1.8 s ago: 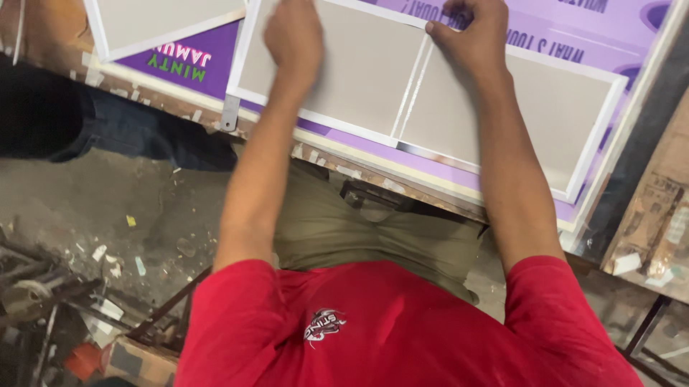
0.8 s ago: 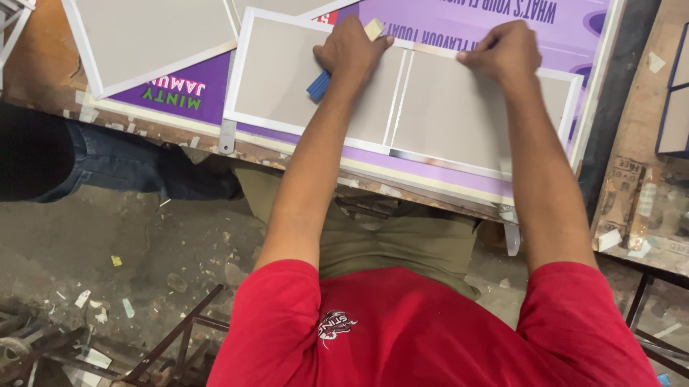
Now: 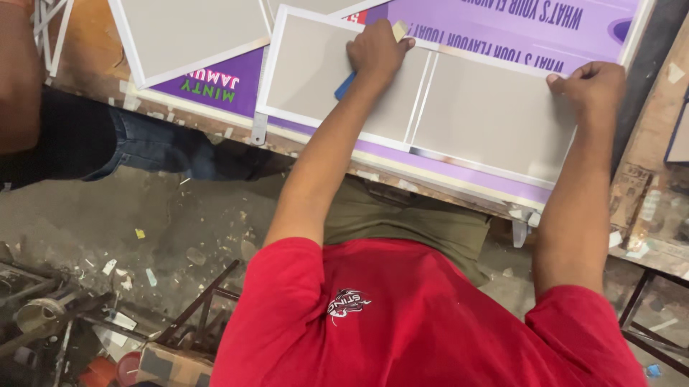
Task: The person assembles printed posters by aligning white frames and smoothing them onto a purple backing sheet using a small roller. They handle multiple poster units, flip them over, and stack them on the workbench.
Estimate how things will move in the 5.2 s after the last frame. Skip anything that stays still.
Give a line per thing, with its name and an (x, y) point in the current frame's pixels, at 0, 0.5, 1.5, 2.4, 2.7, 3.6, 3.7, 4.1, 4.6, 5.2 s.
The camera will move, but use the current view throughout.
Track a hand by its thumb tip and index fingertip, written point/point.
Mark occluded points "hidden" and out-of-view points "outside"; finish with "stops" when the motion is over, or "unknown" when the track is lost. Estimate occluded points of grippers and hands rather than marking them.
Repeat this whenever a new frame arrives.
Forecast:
white-edged grey Walcast folder cover: (422, 99) (417, 120) (441, 100) (451, 108) (450, 115) (370, 120) stops
cream smoothing tool with blue handle: (371, 61) outside hidden hidden hidden outside stops
left hand: (411, 43)/(387, 38) (484, 5)/outside (442, 63)/(422, 37) unknown
right hand: (551, 85)/(570, 86) (548, 105)/(562, 104) (455, 62)/(490, 67) (473, 66)/(500, 65) (476, 70)/(501, 69) (483, 215)/(508, 197) (480, 213)/(503, 195) (399, 190)/(411, 165) (481, 181)/(512, 164) (476, 180)/(509, 164)

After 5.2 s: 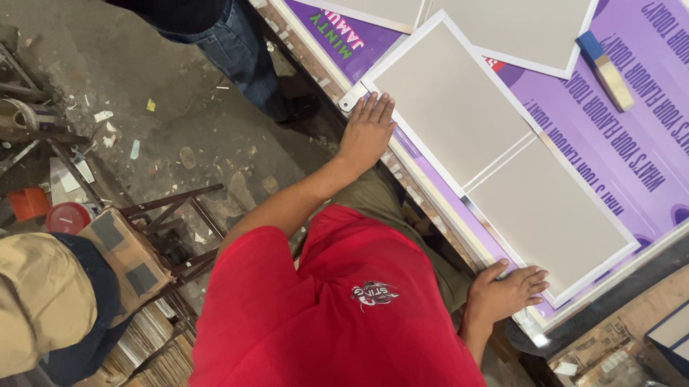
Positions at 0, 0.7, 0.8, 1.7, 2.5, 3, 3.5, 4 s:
left hand: (394, 125)/(390, 100) (395, 127)/(392, 102) (396, 127)/(394, 103) (385, 148)/(399, 127) (379, 145)/(392, 128) (345, 95)/(354, 74) (351, 99)/(352, 77) (544, 79)/(561, 74)
right hand: (503, 261)/(536, 268) (506, 260)/(542, 268) (503, 254)/(540, 263) (470, 240)/(491, 233) (452, 210)/(462, 202) (512, 265)/(524, 263) (510, 242)/(517, 253) (495, 215)/(502, 222)

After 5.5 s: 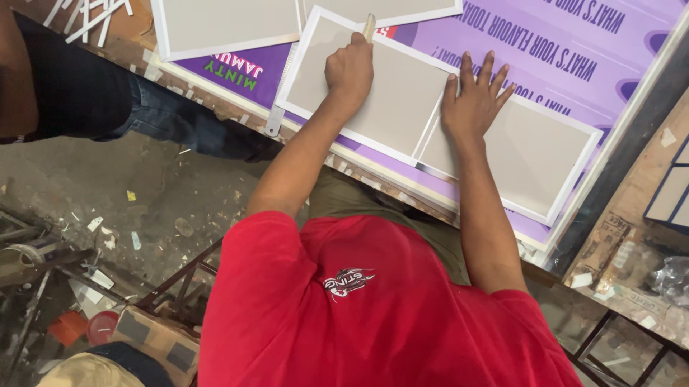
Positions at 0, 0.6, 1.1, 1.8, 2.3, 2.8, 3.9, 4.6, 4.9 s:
white-edged grey Walcast folder cover: (433, 121) (444, 130) (439, 133) (449, 121) (449, 122) (422, 115) (430, 126) (367, 91) (371, 90)
cream smoothing tool with blue handle: (361, 48) (285, 55) (286, 84) (280, 37) (255, 105) (348, 148) (270, 95) (330, 110) (351, 126)
left hand: (372, 45)/(358, 48) (298, 47)/(290, 51) (303, 76)/(302, 70) (304, 51)/(315, 45) (282, 119)/(290, 110) (367, 141)/(362, 117) (285, 85)/(271, 75) (333, 108)/(330, 87) (354, 123)/(353, 107)
right hand: (453, 78)/(466, 54) (460, 89)/(474, 66) (435, 91)/(452, 63) (358, 83)/(375, 47) (357, 81)/(377, 47) (372, 67)/(386, 38) (501, 206)/(552, 216) (448, 180)/(477, 158) (451, 175)/(480, 154)

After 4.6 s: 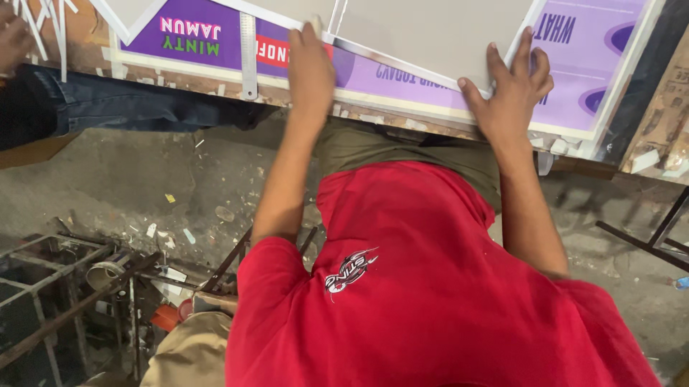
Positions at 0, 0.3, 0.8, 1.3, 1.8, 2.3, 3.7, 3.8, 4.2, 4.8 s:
white-edged grey Walcast folder cover: (347, 11) (350, 9) (350, 12) outside outside outside outside outside outside outside
cream smoothing tool with blue handle: (313, 48) (340, 60) (442, 95) (472, 83) (494, 55) outside outside outside outside (572, 66)
left hand: (315, 48)/(304, 24) (343, 58)/(337, 38) (443, 88)/(442, 88) (491, 91)/(514, 74) (516, 73)/(534, 70) outside outside outside outside (598, 38)/(582, 33)
right hand: (464, 87)/(492, 50) (466, 80)/(494, 44) (497, 80)/(498, 42) (534, 74)/(545, 58) (503, 110)/(518, 97) (506, 113)/(520, 97) (527, 56)/(558, 28) (529, 44)/(574, 18) (535, 9)/(560, 15) (621, 3)/(587, 11)

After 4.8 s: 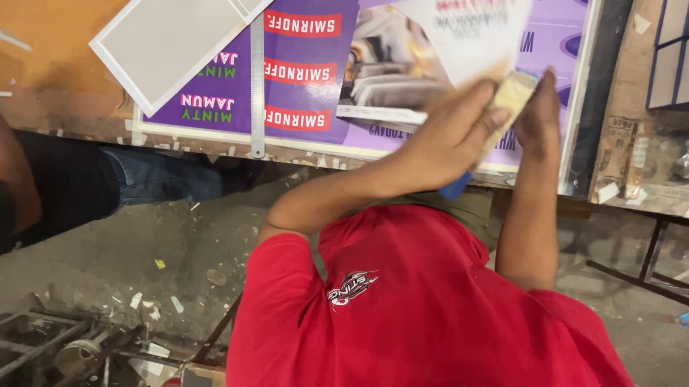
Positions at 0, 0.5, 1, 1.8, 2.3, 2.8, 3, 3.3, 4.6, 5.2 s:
white-edged grey Walcast folder cover: (436, 59) (440, 72) (443, 74) (431, 74) (434, 70) (436, 65) (437, 59) (436, 54) (424, 70) (438, 71)
cream smoothing tool with blue handle: (487, 133) (358, 90) (374, 100) (405, 127) (376, 70) (433, 23) (492, 39) (472, 113) (328, 81) (342, 93)
left hand: (501, 113)/(491, 108) (365, 80)/(358, 78) (387, 92)/(371, 90) (405, 126)/(404, 124) (383, 68)/(378, 56) (443, 25)/(439, 21) (490, 45)/(492, 36) (480, 120)/(487, 109) (312, 58)/(332, 49) (355, 87)/(352, 82)
right hand: (547, 70)/(523, 76) (494, 95)/(517, 81) (492, 102)/(511, 77) (454, 128)/(492, 74) (464, 124)/(497, 78) (468, 142)/(496, 86) (468, 137)/(497, 93) (477, 125)/(512, 99) (488, 103)/(504, 74) (492, 98)/(518, 61)

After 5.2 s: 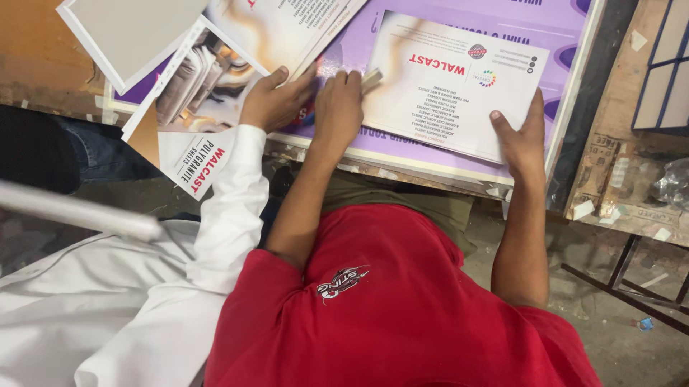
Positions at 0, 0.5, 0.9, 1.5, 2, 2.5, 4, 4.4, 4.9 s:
white-edged grey Walcast folder cover: (452, 88) (457, 87) (446, 68) (196, 111) stops
cream smoothing tool with blue handle: (347, 92) (373, 28) (341, 59) (262, 107) (271, 121) (279, 134) (324, 172) hidden hidden
left hand: (360, 88)/(357, 83) (389, 34)/(396, 17) (399, 110)/(416, 121) (394, 20)/(420, 21) outside (394, 65)/(429, 51) (308, 105)/(334, 103) (307, 113)/(323, 106) (308, 134)/(324, 120)
right hand: (493, 116)/(522, 84) (503, 107)/(528, 93) (505, 91)/(511, 89) (544, 68)/(523, 46) (487, 105)/(485, 94) (502, 131)/(496, 129) (498, 126)/(492, 126) (496, 128)/(489, 128) (492, 124)/(487, 123)

